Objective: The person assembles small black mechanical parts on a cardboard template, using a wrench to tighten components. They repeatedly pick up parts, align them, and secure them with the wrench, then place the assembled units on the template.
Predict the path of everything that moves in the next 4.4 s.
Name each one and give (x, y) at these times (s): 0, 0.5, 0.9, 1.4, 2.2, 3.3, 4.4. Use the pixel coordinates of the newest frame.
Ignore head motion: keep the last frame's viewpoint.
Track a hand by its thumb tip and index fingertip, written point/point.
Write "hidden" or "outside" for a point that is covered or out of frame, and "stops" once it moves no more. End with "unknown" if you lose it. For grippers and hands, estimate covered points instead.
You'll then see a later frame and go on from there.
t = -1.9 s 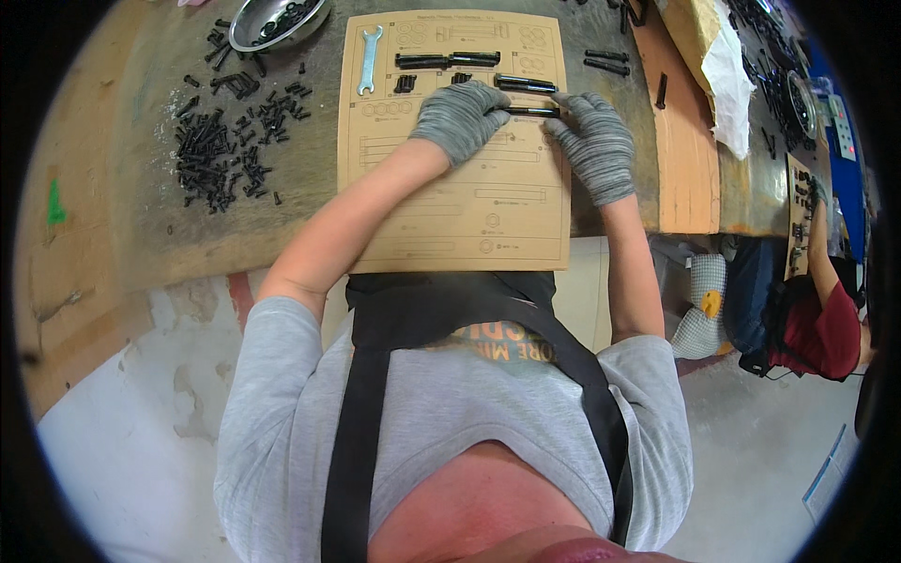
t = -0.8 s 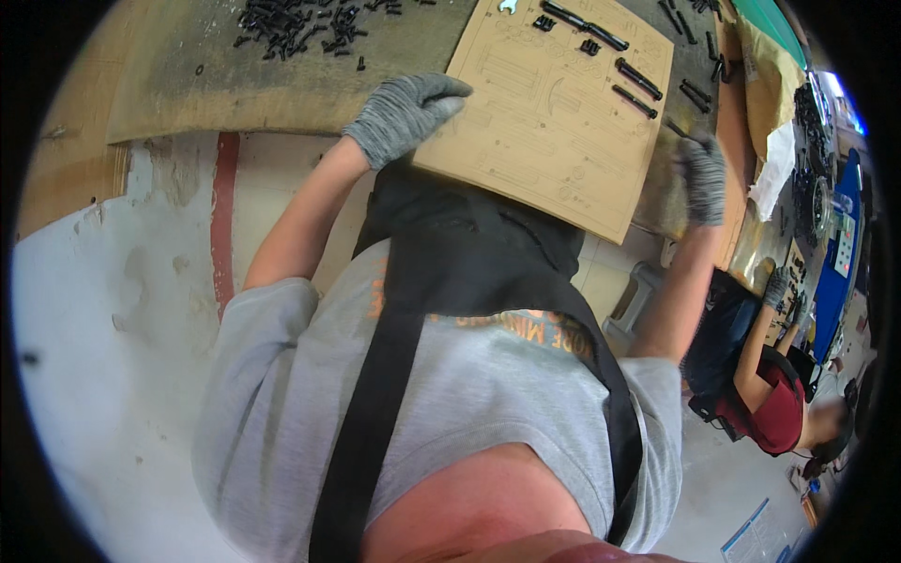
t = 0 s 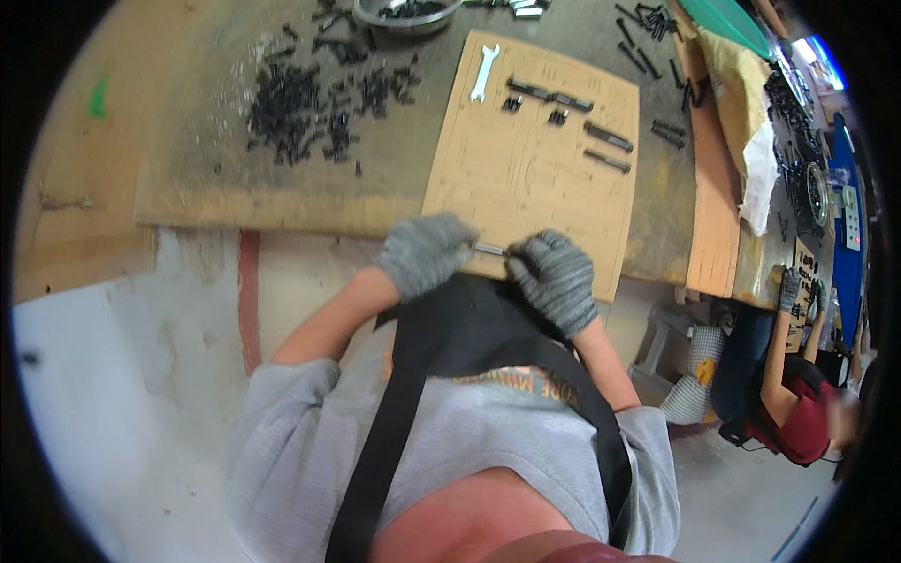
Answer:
silver metal sleeve: hidden hidden (577, 122) (571, 172) hidden (567, 171) (567, 171)
black T-shaped anchor bolt: hidden hidden hidden hidden hidden (584, 185) (479, 215)
left hand: (471, 258)/(468, 234) (520, 13)/(512, 10) (567, 128)/(555, 111) (560, 170)/(554, 148) (394, 40)/(391, 53) (395, 54)/(401, 50) (440, 227)/(443, 193)
right hand: (516, 261)/(524, 248) (657, 189)/(660, 191) (657, 184)/(659, 184) (663, 189)/(665, 188) outside (582, 202)/(588, 188) (523, 236)/(532, 223)

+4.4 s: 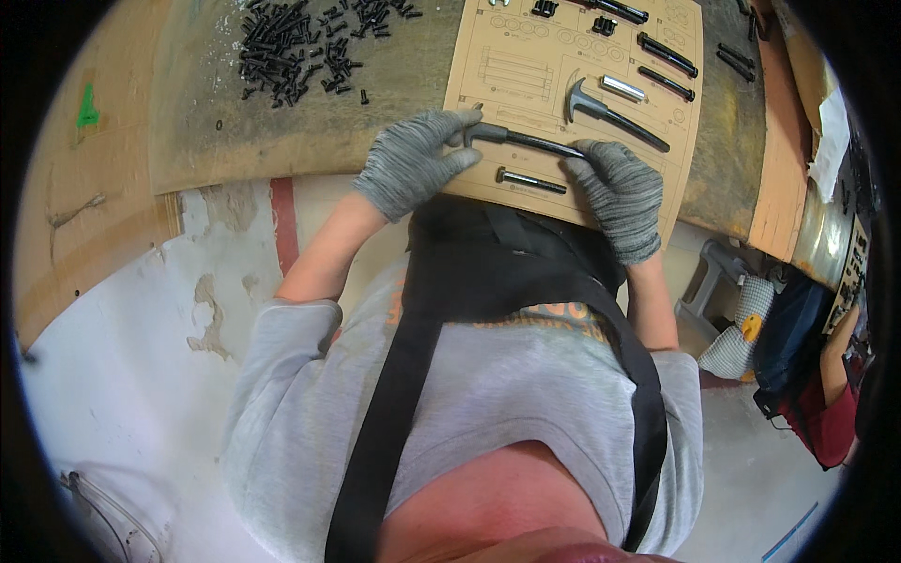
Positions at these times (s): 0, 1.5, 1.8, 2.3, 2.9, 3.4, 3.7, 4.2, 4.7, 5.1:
left hand: (469, 153)/(470, 114) outside outside outside outside outside outside outside outside outside
right hand: (568, 164)/(578, 149) (714, 135)/(715, 131) (712, 136)/(715, 133) (713, 136)/(715, 131) (714, 135)/(714, 132) (714, 137)/(716, 135) (724, 119)/(724, 114) outside outside outside

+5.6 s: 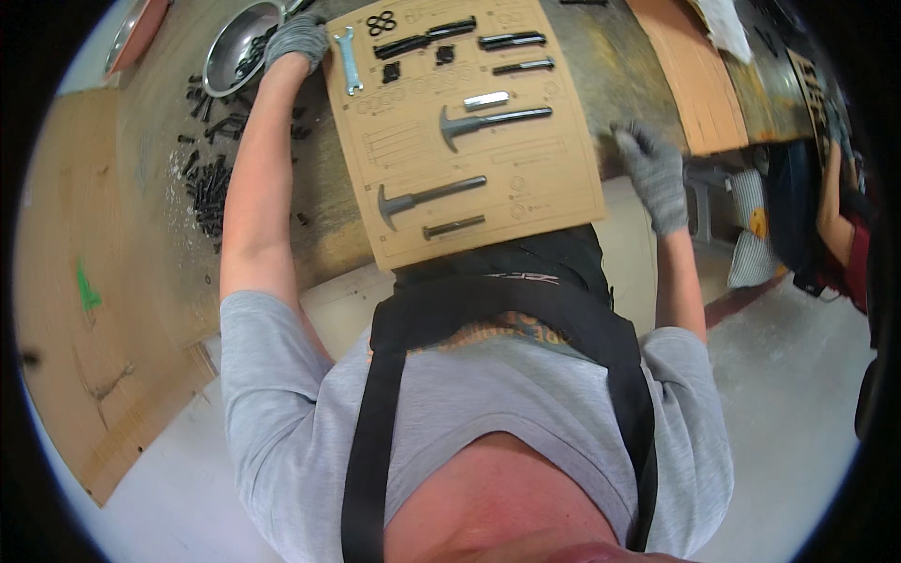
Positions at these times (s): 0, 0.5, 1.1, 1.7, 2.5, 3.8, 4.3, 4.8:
printed cardboard template: (462, 124) (451, 111) (558, 109) (664, 110) (698, 94) stops
printed cardboard template: hidden hidden (415, 131) (415, 131) (436, 117) (436, 108) stops
pair of black hex bolts: hidden hidden hidden hidden hidden (216, 170) (214, 168) (271, 90)
left hand: (321, 24)/(320, 18) (314, 27)/(298, 28) (395, 3)/(397, 9) (544, 91)/(541, 91) (323, 106)/(303, 96) (226, 207)/(221, 193) (215, 206)/(218, 195) (286, 102)/(268, 84)
right hand: (617, 135)/(615, 128) (603, 204)/(595, 193) (697, 199)/(703, 185) (772, 130)/(775, 122) (626, 78)/(622, 38) (235, 168)/(236, 153) (239, 175)/(243, 160) (409, 39)/(407, 34)

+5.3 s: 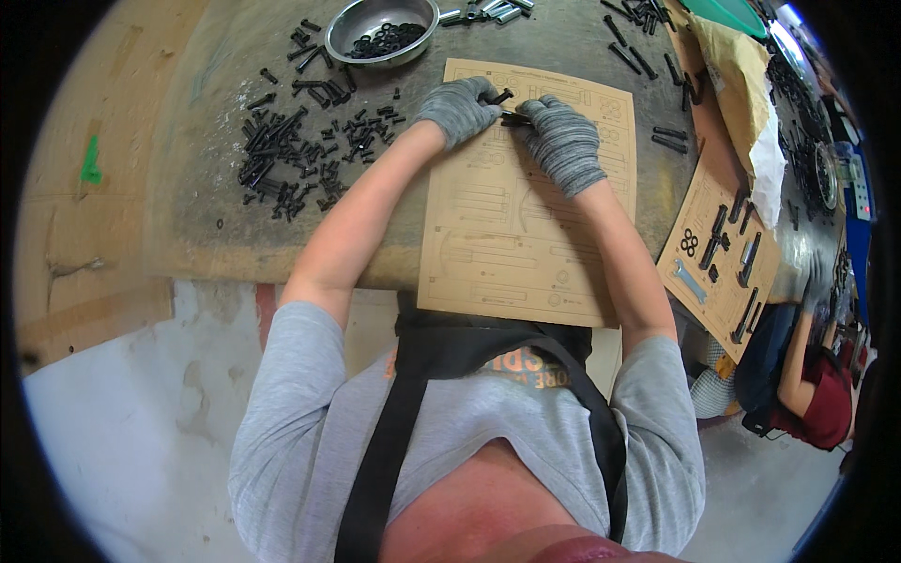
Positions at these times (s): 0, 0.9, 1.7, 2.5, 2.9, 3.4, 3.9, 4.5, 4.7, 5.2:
pair of black hex bolts: (500, 97) hidden (518, 116) stops
pair of black hex bolts: (517, 120) (441, 143) (530, 175) (572, 130) (552, 124) (551, 121) (547, 120) (561, 121) stops
left hand: (497, 111)/(487, 98) (403, 157)/(401, 139) (286, 191)/(282, 191) (505, 125)/(497, 94) (515, 127)/(510, 110) (514, 127)/(509, 109) (499, 121)/(491, 106) (471, 131)/(461, 117) (353, 179)/(316, 160) (343, 160)/(329, 148)
right hand: (525, 130)/(531, 116) (448, 129)/(444, 124) (549, 179)/(552, 175) (577, 139)/(578, 127) (559, 132)/(561, 119) (556, 130)/(559, 118) (543, 131)/(546, 107) (585, 139)/(587, 124) (640, 165)/(640, 156) (643, 173)/(643, 166)

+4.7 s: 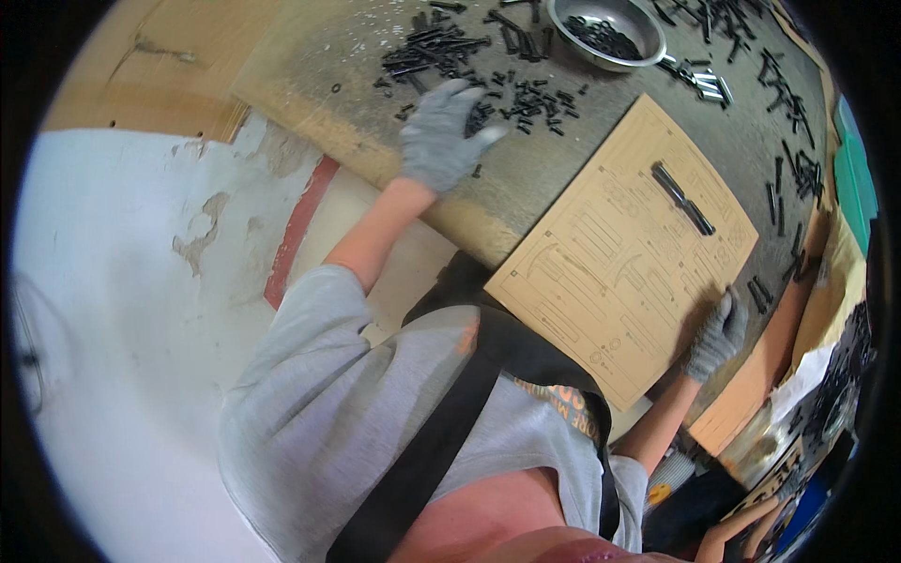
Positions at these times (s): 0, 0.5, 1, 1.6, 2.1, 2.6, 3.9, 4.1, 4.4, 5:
small black screws: hidden hidden hidden (651, 251) (670, 233) (659, 215) (656, 209) (657, 218) (655, 215) (659, 206)
left hand: (496, 132)/(475, 92) (493, 108)/(487, 89) (563, 110)/(566, 107) (652, 222)/(652, 206) (666, 229)/(669, 203) (665, 228)/(670, 217) (658, 228)/(654, 207) (666, 229)/(672, 206) (665, 231)/(673, 212) (651, 221)/(661, 201)
right hand: (726, 296)/(730, 288) (721, 301)/(724, 295) (732, 306)/(728, 300) (670, 265)/(675, 256) (680, 241)/(683, 235) (677, 230)/(680, 221) (675, 220)/(679, 215) (682, 230)/(687, 223) (680, 230)/(684, 222) (676, 243)/(681, 233)

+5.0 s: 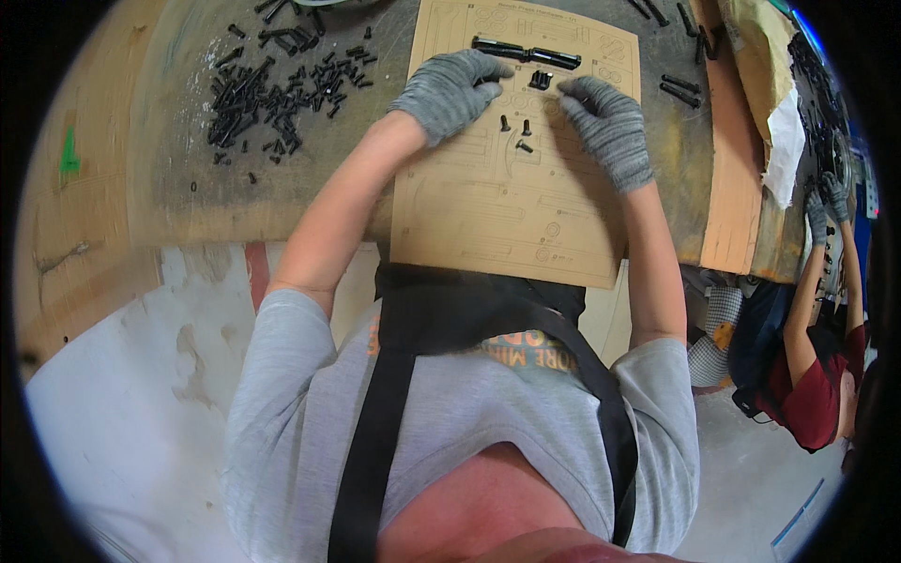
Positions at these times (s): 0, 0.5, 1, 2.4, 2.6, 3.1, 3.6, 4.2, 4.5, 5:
small black screws: (520, 134) (480, 81) (477, 72) (481, 73) (484, 75) stops
left hand: (511, 96)/(511, 71) (476, 86)/(468, 70) (474, 87)/(467, 75) (473, 88)/(466, 71) (483, 87)/(481, 61) (495, 88)/(497, 68) (462, 62)/(451, 40) (186, 43)/(172, 48) (204, 13)/(186, 23) (194, 43)/(190, 47)
right hand: (554, 98)/(554, 86) (518, 94)/(513, 86) (494, 80)/(484, 67) (488, 62)/(494, 58) (503, 74)/(506, 67) (508, 74)/(509, 67) (497, 51)/(495, 41) (303, 128)/(288, 94) (302, 135)/(291, 98) (301, 128)/(296, 95)

